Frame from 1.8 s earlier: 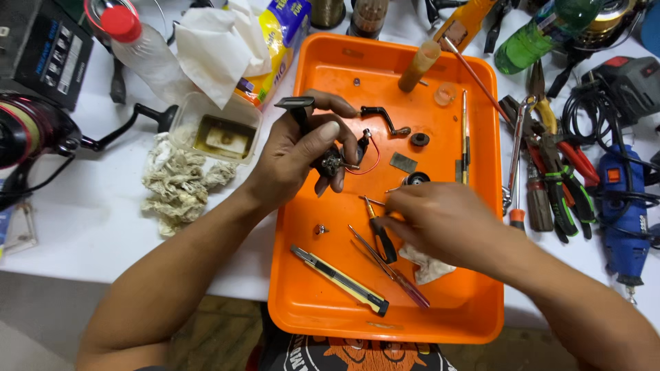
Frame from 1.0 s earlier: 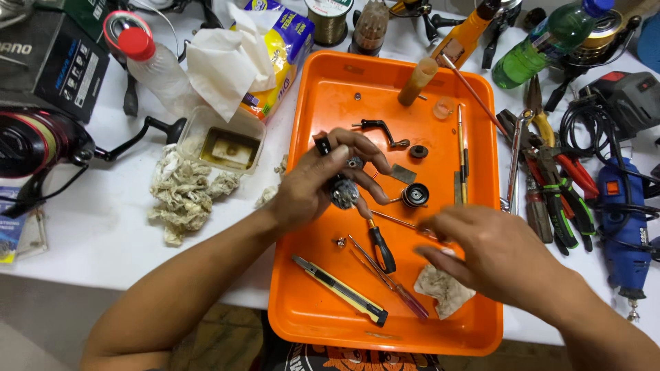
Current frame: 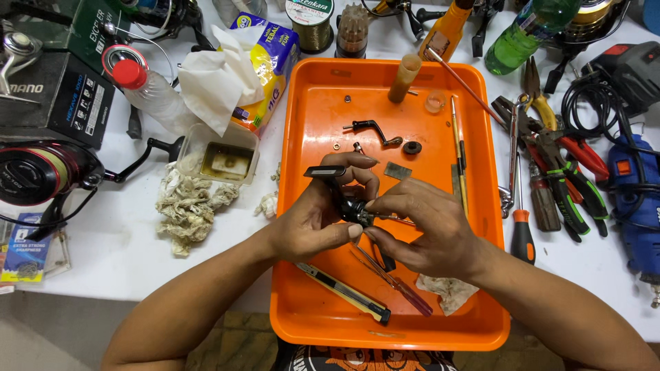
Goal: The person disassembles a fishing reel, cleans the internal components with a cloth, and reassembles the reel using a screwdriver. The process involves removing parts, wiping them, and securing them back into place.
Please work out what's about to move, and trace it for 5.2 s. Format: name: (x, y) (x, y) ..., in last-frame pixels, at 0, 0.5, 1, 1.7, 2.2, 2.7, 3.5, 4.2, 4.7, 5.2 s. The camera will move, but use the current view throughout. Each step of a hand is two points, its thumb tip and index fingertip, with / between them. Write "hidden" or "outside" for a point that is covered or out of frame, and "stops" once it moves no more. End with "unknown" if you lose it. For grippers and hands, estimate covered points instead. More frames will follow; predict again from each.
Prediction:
black fishing reel body: (353, 209) (353, 213) (352, 209) (343, 206) (338, 203) (338, 194) (335, 207) (334, 209) stops
small metal gear: hidden hidden hidden (361, 215) (366, 211) (377, 212) (373, 225) stops
left hand: (360, 227)/(370, 162) (353, 234)/(371, 163) (360, 226)/(373, 165) (354, 224)/(374, 158) (348, 219)/(368, 155) (366, 214)/(372, 206) (366, 227)/(377, 213) (368, 234)/(378, 219) (370, 236)/(378, 220) (374, 236)/(380, 224)
right hand: (365, 226)/(365, 207) (364, 226)/(362, 212) (375, 219)/(369, 212) (368, 211)/(367, 212) (375, 208)/(374, 209) (385, 209)/(384, 210) (381, 236)/(386, 231) (388, 229)/(388, 234) stops

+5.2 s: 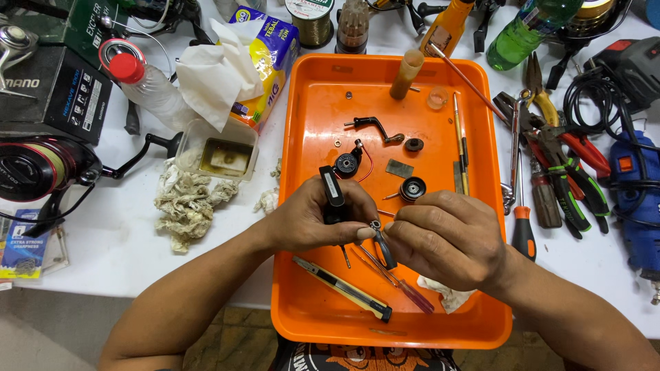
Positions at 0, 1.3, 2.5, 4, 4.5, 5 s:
right hand: (391, 225)/(392, 230) (385, 239)/(392, 235) (382, 230)/(391, 233) stops

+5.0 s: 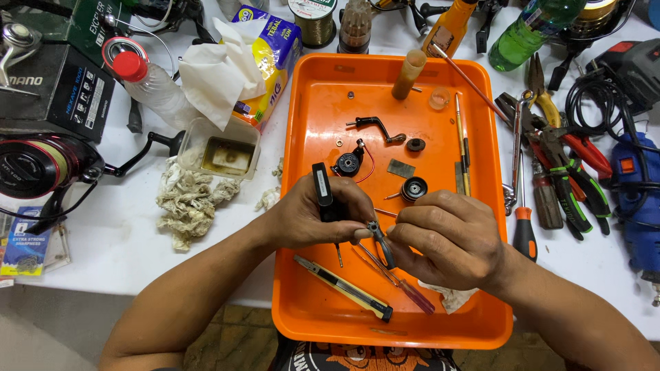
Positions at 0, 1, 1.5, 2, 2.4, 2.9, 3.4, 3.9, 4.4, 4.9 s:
black fishing reel body: (329, 208) (332, 210) (328, 208) (328, 207) (332, 210) (332, 210) (334, 209) (334, 208) (338, 197) (315, 179)
small metal gear: (372, 226) (375, 229) (372, 227) (373, 226) (375, 230) (376, 230) (377, 228) (376, 225) (376, 219) (346, 206)
left hand: (370, 232)/(378, 217) (371, 235)/(379, 220) (370, 229)/(378, 215) (370, 230)/(377, 216) (372, 235)/(380, 220) (372, 233)/(379, 219) (373, 233)/(380, 217) (372, 230)/(379, 214) (372, 226)/(376, 216) (337, 158)/(343, 166)
right hand: (384, 230)/(394, 233) (384, 232)/(391, 233) (383, 236)/(390, 232) (386, 231)/(390, 236) (386, 228)/(390, 235) (384, 231)/(390, 234) (382, 230)/(391, 231) (382, 227)/(389, 227) (378, 214)/(378, 212) (353, 210)/(355, 203)

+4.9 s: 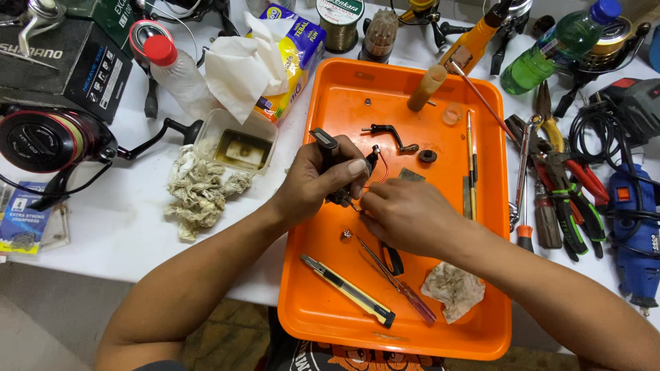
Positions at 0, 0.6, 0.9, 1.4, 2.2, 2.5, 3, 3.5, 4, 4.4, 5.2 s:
black fishing reel body: (338, 180) (364, 204) (366, 209) (379, 199) (359, 164) (357, 164) (369, 192) (358, 188) (351, 173) (359, 173) (362, 191)
stained white cloth: (453, 290) (453, 290) (453, 290) (453, 290) (453, 290) (471, 281) (445, 204) (399, 197) (441, 233) stops
metal tweezers: (382, 271) (382, 271) (382, 271) (382, 271) (382, 271) (382, 271) (382, 271) (382, 271) (382, 271) (369, 251) (404, 196)
small metal gear: (361, 210) hidden hidden hidden (350, 220) stops
left hand: (363, 162)/(367, 170) (372, 206)/(395, 187) (367, 219)/(398, 195) (383, 219)/(404, 175) (364, 153)/(366, 122) (356, 146)/(368, 122) (400, 202)/(412, 182) (392, 188)/(391, 175) (340, 130)/(375, 135) (356, 170)/(376, 139) (369, 181)/(378, 160)
right hand: (368, 214)/(371, 208) (394, 219)/(395, 210) (388, 229)/(390, 221) (402, 228)/(402, 213) (458, 197)/(474, 206) (442, 276)/(463, 256) (435, 214)/(443, 206) (401, 193)/(403, 188) (379, 289)/(388, 278) (381, 268)/(385, 276) (416, 202)/(409, 184)

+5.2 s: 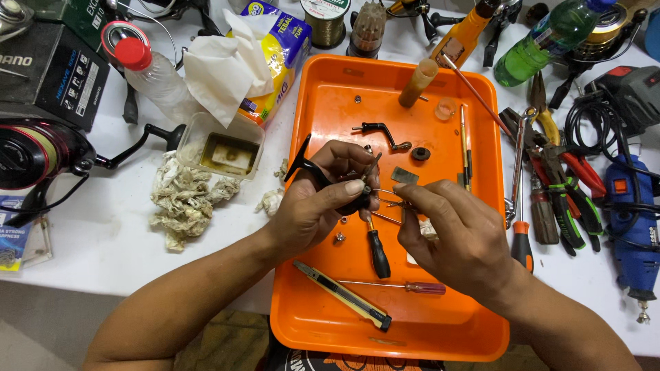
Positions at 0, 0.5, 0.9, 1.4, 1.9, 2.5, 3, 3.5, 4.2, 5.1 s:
black fishing reel body: (351, 196) (353, 198) (355, 201) (357, 198) (354, 200) (326, 193) (307, 190) (315, 206) (323, 213) (335, 218)
stained white cloth: (425, 233) (425, 233) (425, 233) (425, 233) (425, 233) (425, 233) (425, 233) (429, 247) (432, 260) (367, 195)
metal tweezers: (395, 199) (392, 201) (394, 205) (392, 202) (399, 197) (399, 201) (332, 224) (376, 220) (429, 238) (407, 183)
small silver bearing: hidden hidden hidden hidden (381, 186) (377, 199) (322, 223) (338, 220) hidden hidden
left hand: (358, 186)/(367, 162) (364, 187)/(370, 167) (366, 191)/(375, 169) (365, 190)/(373, 165) (360, 187)/(370, 161) (334, 156)/(354, 150) (310, 161)/(345, 147) (324, 179)/(360, 168) (331, 187)/(361, 181) (363, 189)/(364, 189)
right hand: (408, 204)/(401, 187) (401, 211)/(400, 191) (397, 214)/(400, 192) (399, 210)/(401, 190) (409, 207)/(408, 195) (410, 205)/(395, 201) (345, 221)/(348, 220) (384, 224)/(378, 215) (440, 248)/(456, 247) (384, 202)/(383, 168)

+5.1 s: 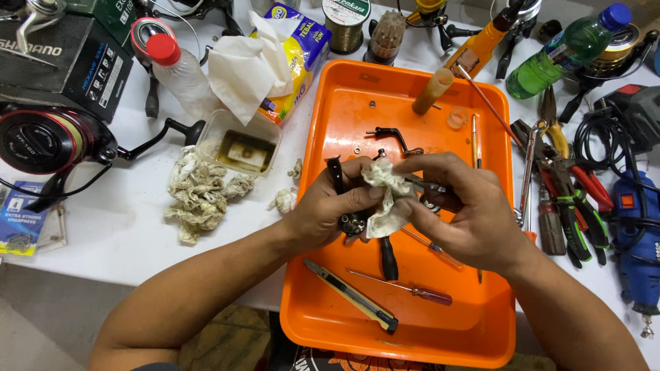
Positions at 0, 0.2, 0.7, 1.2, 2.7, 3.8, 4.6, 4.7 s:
black fishing reel body: (351, 217) (351, 216) (361, 222) (363, 227) (365, 215) (383, 213) (381, 218) (377, 220)
stained white cloth: (386, 196) (382, 196) (433, 230) (422, 260) (425, 254) (420, 246) (391, 242) (392, 242)
metal tweezers: (425, 185) (424, 194) (461, 213) (423, 245) (455, 234) hidden hidden hidden
left hand: (380, 190)/(380, 190) (384, 197)/(381, 188) (362, 174)/(397, 185) (356, 174)/(399, 189) (356, 167)/(390, 177) (385, 211)/(403, 183) (382, 190)/(401, 171) (380, 183)/(402, 173)
right hand: (400, 204)/(400, 171) (396, 210)/(403, 185) (442, 223)/(444, 225) (411, 261)/(418, 246) (451, 242)/(484, 244) (435, 246)/(437, 240) (414, 254)/(407, 238) (410, 249)/(406, 238)

